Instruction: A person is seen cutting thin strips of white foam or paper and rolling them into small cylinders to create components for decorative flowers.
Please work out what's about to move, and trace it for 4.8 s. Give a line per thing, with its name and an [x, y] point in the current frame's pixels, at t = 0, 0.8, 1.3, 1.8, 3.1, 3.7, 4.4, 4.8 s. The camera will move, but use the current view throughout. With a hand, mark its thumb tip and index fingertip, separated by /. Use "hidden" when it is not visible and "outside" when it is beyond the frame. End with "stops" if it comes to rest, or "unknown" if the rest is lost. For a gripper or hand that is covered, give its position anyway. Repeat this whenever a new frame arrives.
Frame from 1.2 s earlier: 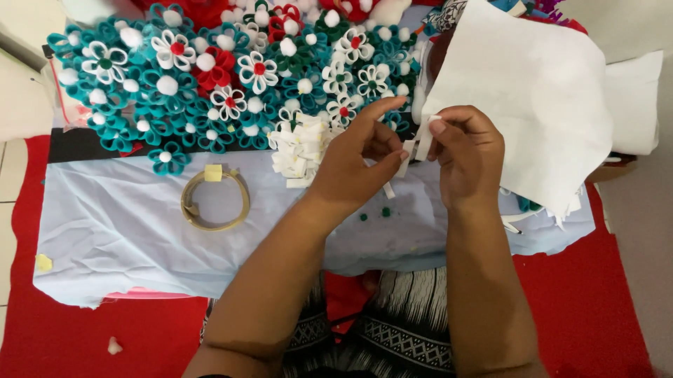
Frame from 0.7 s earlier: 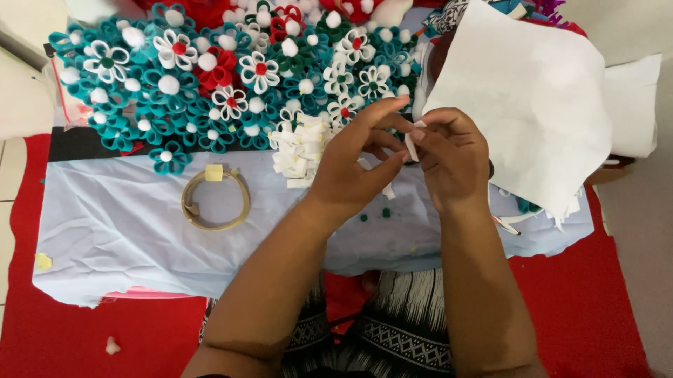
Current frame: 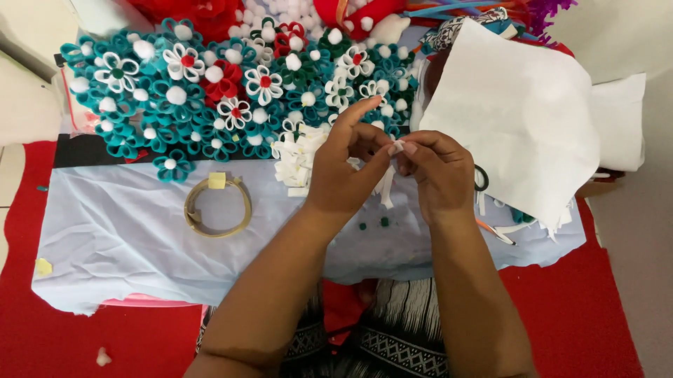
small white foam strip: [396, 147] [398, 144] [422, 189] [402, 158] [396, 145] [395, 150] [397, 161] [408, 174]
left hand: [395, 147]/[376, 99] [396, 146]/[381, 98] [420, 193]/[420, 121] [400, 160]/[385, 94] [395, 150]/[379, 95] [396, 149]/[381, 95] [398, 155]/[409, 119] [411, 175]/[401, 109]
right hand: [407, 142]/[402, 139] [408, 144]/[406, 136] [411, 138]/[410, 128] [416, 147]/[419, 149] [404, 147]/[402, 142] [402, 148]/[403, 147] [403, 152]/[402, 154] [407, 178]/[393, 154]

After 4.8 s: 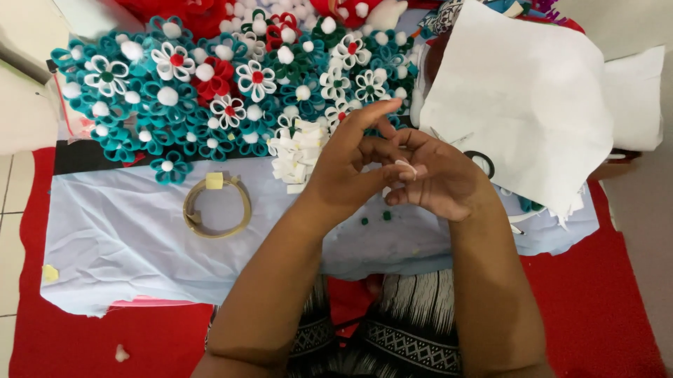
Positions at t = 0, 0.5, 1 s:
small white foam strip: [406, 167] [394, 149] [269, 142]
left hand: [409, 169]/[396, 100] [389, 141]/[382, 100] [262, 134]/[252, 86]
right hand: [406, 172]/[391, 147] [403, 136]/[394, 148] [374, 157]/[370, 155]

